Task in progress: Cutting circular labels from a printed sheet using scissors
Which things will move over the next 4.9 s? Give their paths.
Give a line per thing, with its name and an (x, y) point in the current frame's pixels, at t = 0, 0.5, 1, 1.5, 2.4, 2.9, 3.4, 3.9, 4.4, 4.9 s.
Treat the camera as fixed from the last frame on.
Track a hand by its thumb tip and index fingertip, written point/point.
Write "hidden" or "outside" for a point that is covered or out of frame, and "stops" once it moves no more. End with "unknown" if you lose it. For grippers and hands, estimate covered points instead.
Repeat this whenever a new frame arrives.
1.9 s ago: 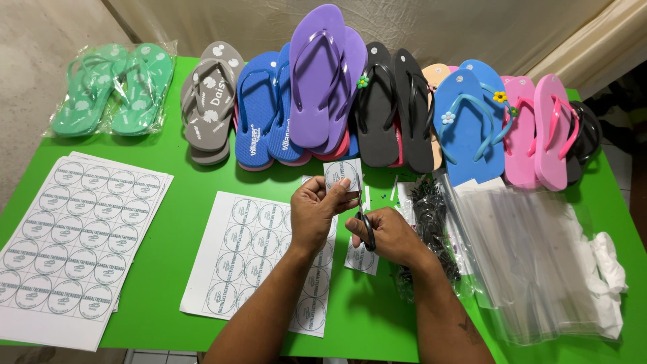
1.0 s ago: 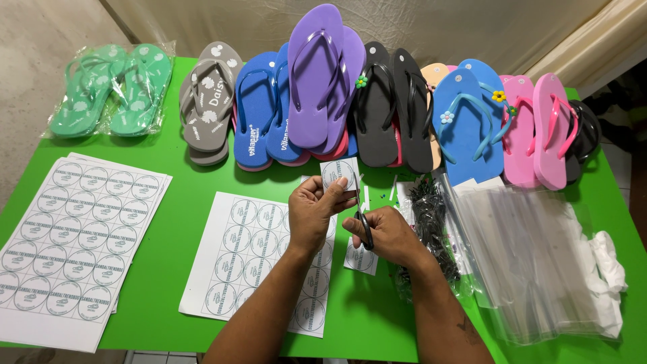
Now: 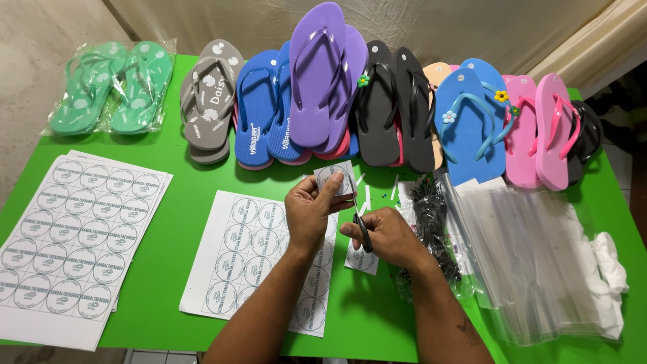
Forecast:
square paper label with round logo: (335, 179) (337, 180) (336, 180) (338, 182) (341, 183) stops

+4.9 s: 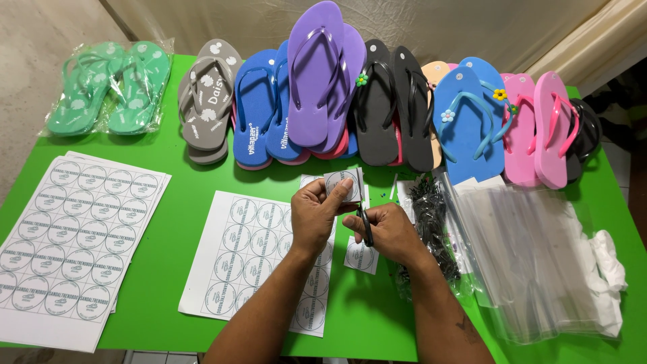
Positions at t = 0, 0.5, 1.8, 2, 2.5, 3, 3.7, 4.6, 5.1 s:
black-handled scissors: (364, 217) (363, 216) (389, 193) (389, 193) (400, 188) (416, 186) (404, 190) stops
square paper label with round logo: (344, 186) (343, 186) (315, 185) (315, 186) (314, 188) (310, 184) stops
square paper label with round logo: (362, 256) (362, 256) (362, 256) (362, 256) (362, 256) (365, 258) (349, 200) (356, 186) (360, 185)
left hand: (347, 183)/(345, 187) (347, 182)/(345, 186) (323, 182)/(306, 177) (323, 187)/(308, 181) (321, 178)/(309, 169) (361, 274)/(360, 244) (368, 213)/(353, 184) (357, 193)/(352, 196) (349, 178)/(345, 167)
right hand: (342, 217)/(356, 243) (342, 215)/(358, 243) (372, 184)/(365, 216) (371, 186)/(365, 216) (383, 179)/(371, 199) (405, 173)/(383, 184) (365, 197)/(387, 180) (372, 193)/(395, 182) (373, 190)/(395, 178)

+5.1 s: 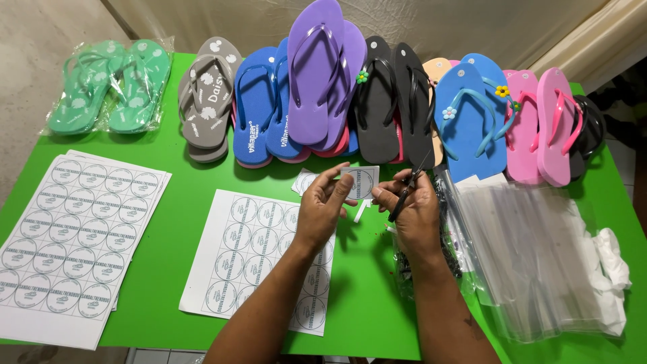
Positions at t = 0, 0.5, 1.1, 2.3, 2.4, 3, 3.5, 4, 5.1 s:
black-handled scissors: (408, 184) (383, 198) (364, 221) (364, 221) (364, 221) (363, 220) stops
square paper label with round logo: (360, 183) (337, 172) (339, 173) (343, 175) (343, 175) (343, 175) (341, 174) (339, 174) (336, 172)
left hand: (350, 176)/(346, 165) (347, 177)/(340, 183) (350, 179)/(342, 185) (352, 183)/(346, 188) (353, 182)/(345, 188) (353, 183)/(345, 188) (351, 180)/(344, 186) stops
right hand: (374, 188)/(396, 176) (357, 199)/(359, 205) (342, 220)/(352, 241) stops

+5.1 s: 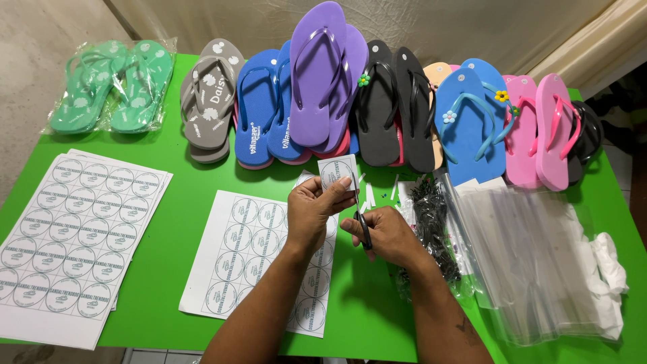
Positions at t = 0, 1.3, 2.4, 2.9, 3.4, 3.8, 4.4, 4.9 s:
square paper label with round logo: (338, 174) (336, 180) (340, 182) (339, 182) (339, 183) (339, 183) (339, 188) (339, 188)

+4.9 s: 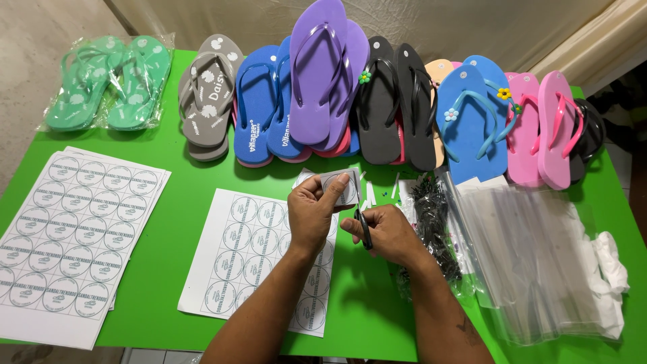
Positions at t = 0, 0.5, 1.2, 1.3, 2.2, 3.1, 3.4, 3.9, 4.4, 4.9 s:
black-handled scissors: (361, 218) (360, 218) (365, 216) (365, 216) (364, 215) (401, 188) (405, 189) (413, 188) stops
square paper label with round logo: (340, 187) (339, 187) (346, 191) (346, 191) (344, 190) (325, 184) (355, 196) (363, 183) (363, 182) (350, 179)
left hand: (345, 178)/(342, 182) (345, 177)/(341, 180) (349, 181)/(346, 185) (349, 181)/(346, 185) (350, 180)/(346, 185) (330, 172)/(329, 171) (369, 200)/(353, 169) (374, 190)/(365, 198) (362, 186)/(354, 182) (357, 182)/(351, 188)
right hand: (341, 220)/(356, 244) (341, 221)/(358, 244) (345, 217)/(358, 240) (345, 217)/(358, 241) (344, 216)/(358, 241) (389, 180)/(377, 210) (367, 197)/(382, 179) (376, 189)/(401, 174) (376, 188)/(398, 175) (377, 188)/(393, 178)

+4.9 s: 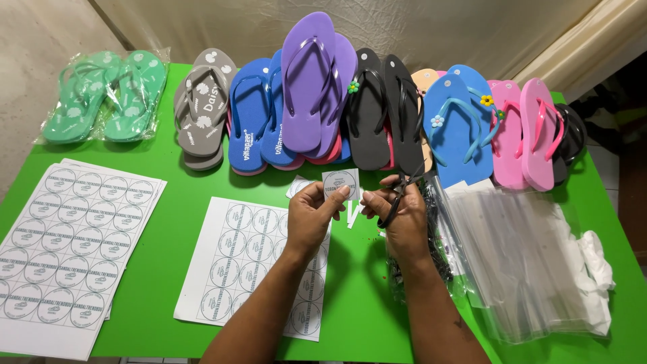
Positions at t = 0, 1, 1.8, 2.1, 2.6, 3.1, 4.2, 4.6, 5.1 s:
black-handled scissors: (399, 192) (355, 225) stops
square paper label with round logo: (341, 185) (332, 181) (334, 182) (335, 182) (333, 182) (332, 181) (330, 180) stops
left hand: (347, 187)/(342, 194) (338, 185)/(334, 193) (340, 184)/(336, 192) (340, 185)/(335, 193) (341, 185)/(336, 191) (338, 184)/(334, 191) (337, 183)/(332, 190) (337, 183)/(332, 190) (330, 179)/(330, 185)
right hand: (367, 193)/(382, 183) (336, 225)/(345, 240) (335, 223)/(345, 241) stops

